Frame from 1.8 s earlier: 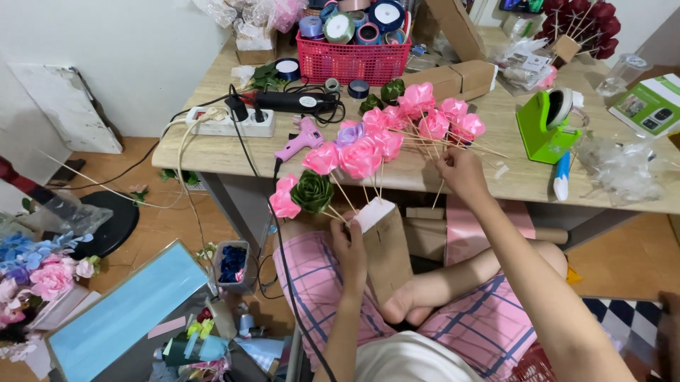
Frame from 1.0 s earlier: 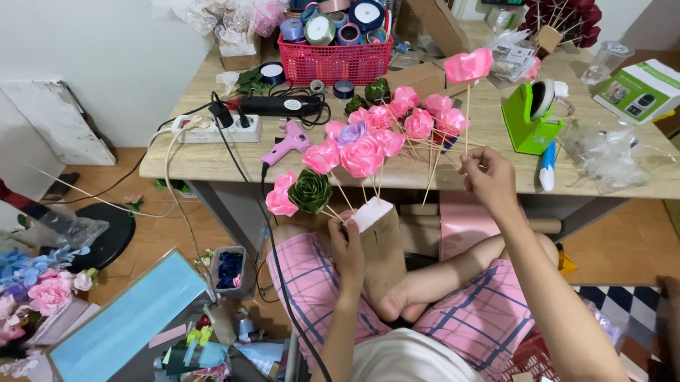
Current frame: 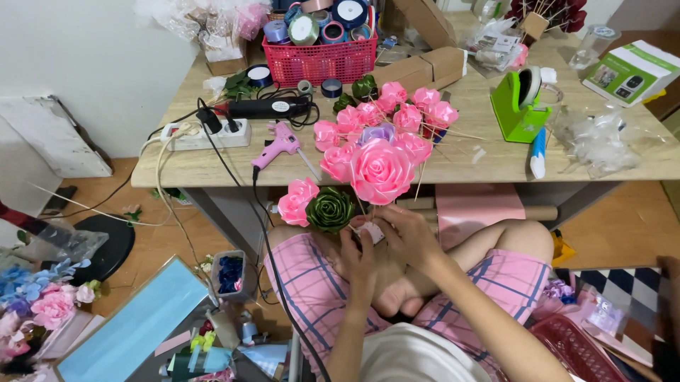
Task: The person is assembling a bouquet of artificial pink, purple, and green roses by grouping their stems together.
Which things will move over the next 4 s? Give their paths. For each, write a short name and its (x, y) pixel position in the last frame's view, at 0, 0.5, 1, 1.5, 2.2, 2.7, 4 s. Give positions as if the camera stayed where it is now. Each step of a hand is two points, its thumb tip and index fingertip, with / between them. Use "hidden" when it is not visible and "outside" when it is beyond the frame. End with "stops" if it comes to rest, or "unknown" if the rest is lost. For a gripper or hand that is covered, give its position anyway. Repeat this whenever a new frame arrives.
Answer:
rose bouquet in cardboard and foam holder: (361, 212) (363, 213) (363, 209) (377, 209) (378, 212) (379, 212) (350, 218)
pink ribbon rose on a stick: (380, 171) (364, 169) (350, 165) (389, 173) (397, 179) (404, 186) (324, 199)
left hand: (361, 230)/(359, 223) (365, 234)/(358, 224) (362, 225)/(360, 221) (379, 230)/(371, 215) (380, 234)/(367, 214) (379, 235)/(367, 215) (337, 237)/(336, 226)
right hand: (376, 217)/(367, 219) (375, 220)/(368, 218) (369, 218)/(369, 217) (383, 225)/(384, 224) (384, 224)/(386, 224) (383, 227)/(387, 229) (433, 223)/(426, 218)

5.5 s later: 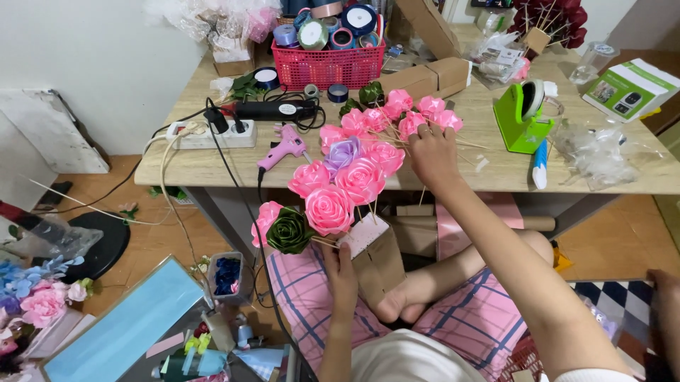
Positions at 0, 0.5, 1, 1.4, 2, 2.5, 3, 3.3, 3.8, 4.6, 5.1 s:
rose bouquet in cardboard and foam holder: (354, 225) (352, 225) (367, 225) (391, 227) (401, 231) stops
pink ribbon rose on a stick: (329, 209) (325, 210) (348, 207) (397, 214) (411, 220) stops
pink ribbon rose on a stick: (354, 122) (365, 66) (512, 108) (551, 147) (549, 147) (548, 149) (548, 148) (542, 148) (540, 151) (540, 159) (499, 164)
left hand: (343, 243)/(343, 232) (341, 244)/(340, 234) (354, 242)/(345, 228) (383, 251)/(370, 232) (383, 257)/(385, 259) (384, 261)/(377, 248) (387, 252)/(387, 258) (388, 251)/(388, 254) (385, 257)/(385, 258) (386, 249)/(387, 262) (387, 251)/(387, 267)
right hand: (415, 142)/(415, 143) (418, 137)/(419, 134) (434, 191)/(430, 189) (454, 212)/(450, 208) (461, 217)/(456, 212) (459, 218)/(454, 213) (459, 219)/(454, 212) (457, 221)/(453, 215) (456, 220)/(451, 217) (450, 220)/(447, 222) (434, 231)/(437, 235)

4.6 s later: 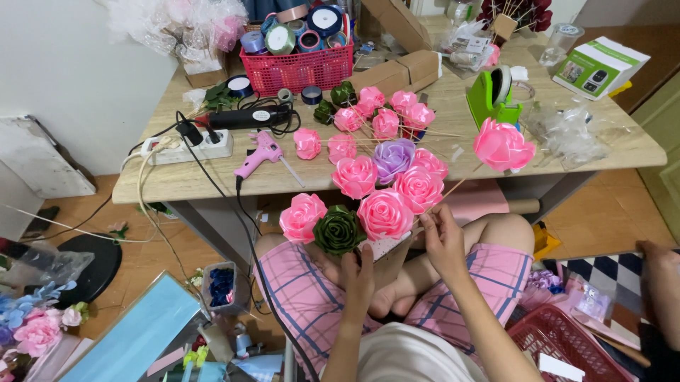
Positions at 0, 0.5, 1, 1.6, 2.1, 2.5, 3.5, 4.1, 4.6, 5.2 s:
rose bouquet in cardboard and foam holder: (379, 226) (380, 227) (383, 228) (378, 228) (378, 228) (375, 228) (372, 227) (370, 228) (367, 227) (328, 226)
pink ribbon rose on a stick: (386, 214) (388, 216) (391, 216) (387, 216) (385, 216) (381, 216) (375, 214) (371, 215) (368, 213) (286, 215)
pink ribbon rose on a stick: (503, 145) (465, 154) (469, 154) (473, 173) (474, 181) (459, 182) (443, 185) (437, 193) (439, 183) (358, 168)
left hand: (365, 247)/(368, 260) (368, 249)/(370, 265) (369, 259)/(364, 248) (366, 256)/(365, 248) (366, 256)/(365, 252) (364, 253)/(355, 238) (360, 253)/(352, 236) (360, 255)/(350, 237) (357, 250)/(344, 233) (316, 244)/(313, 234)
right hand: (425, 213)/(423, 215) (409, 225)/(413, 229) (423, 215)/(421, 207) (418, 221)/(417, 223) (415, 224)/(416, 230) (405, 228)/(408, 227) (418, 205)/(413, 204) (414, 209)/(409, 209) (412, 205)/(408, 207) (425, 183)/(412, 175)

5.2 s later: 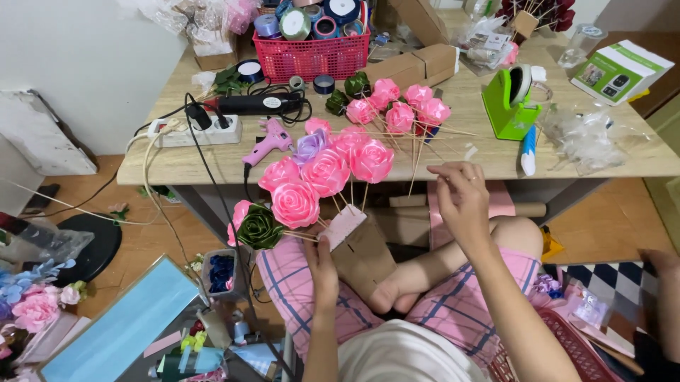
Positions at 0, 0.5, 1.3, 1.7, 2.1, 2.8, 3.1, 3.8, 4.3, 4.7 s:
rose bouquet in cardboard and foam holder: (338, 218) (342, 216) (345, 217) (343, 216) (343, 217) (345, 216) (352, 216) (381, 220) stops
pink ribbon rose on a stick: (295, 204) (305, 203) (314, 205) (311, 205) (310, 204) (315, 203) (326, 202) (387, 208) (391, 208) (394, 208)
pink ribbon rose on a stick: (372, 160) (382, 162) (390, 165) (388, 164) (386, 162) (391, 163) (402, 165) (454, 177) hidden hidden
pink ribbon rose on a stick: (317, 127) (317, 127) (323, 122) (335, 103) (358, 114) (420, 73) (568, 71) (490, 192) (483, 196) (477, 196)
pink ribbon rose on a stick: hidden hidden hidden (359, 125) (334, 127) stops
left hand: (324, 235)/(322, 225) (326, 238)/(325, 228) (332, 238)/(329, 222) (330, 238)/(325, 225) (329, 238)/(329, 228) (331, 238)/(331, 229) (338, 237)/(336, 226) (368, 246)/(359, 228) (370, 251)/(363, 238) (374, 242)/(372, 256)
right hand: (442, 179)/(429, 170) (401, 149)/(399, 147) (407, 150)/(407, 143) (409, 145)/(408, 140) (403, 146)/(403, 140) (446, 138)/(437, 131) (490, 154)/(488, 144) (428, 224)/(429, 216) (423, 221)/(423, 217) (420, 222)/(420, 215)

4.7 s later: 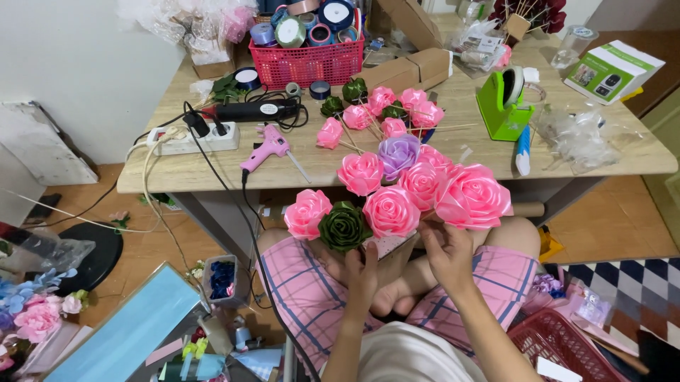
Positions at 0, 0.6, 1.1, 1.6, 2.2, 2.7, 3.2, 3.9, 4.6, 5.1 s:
pink ribbon rose on a stick: (472, 197) (469, 198) (468, 196) (465, 193) (462, 189) (460, 190) (440, 202) (455, 213) (443, 220) (440, 222)
left hand: (372, 245)/(371, 259) (368, 251)/(369, 246) (369, 252)/(365, 242) (369, 250)/(361, 237) (368, 249)/(361, 235) (368, 249)/(362, 237) (368, 253)/(362, 239) (369, 248)/(361, 230) stops
right hand: (418, 225)/(417, 218) (419, 226)/(417, 222) (415, 221)/(417, 221) (415, 221)/(415, 219) (415, 217)/(415, 218) (414, 217)/(417, 217) (410, 232)/(410, 223) (409, 230)/(409, 224) (400, 233)/(404, 227) (398, 234)/(406, 221)

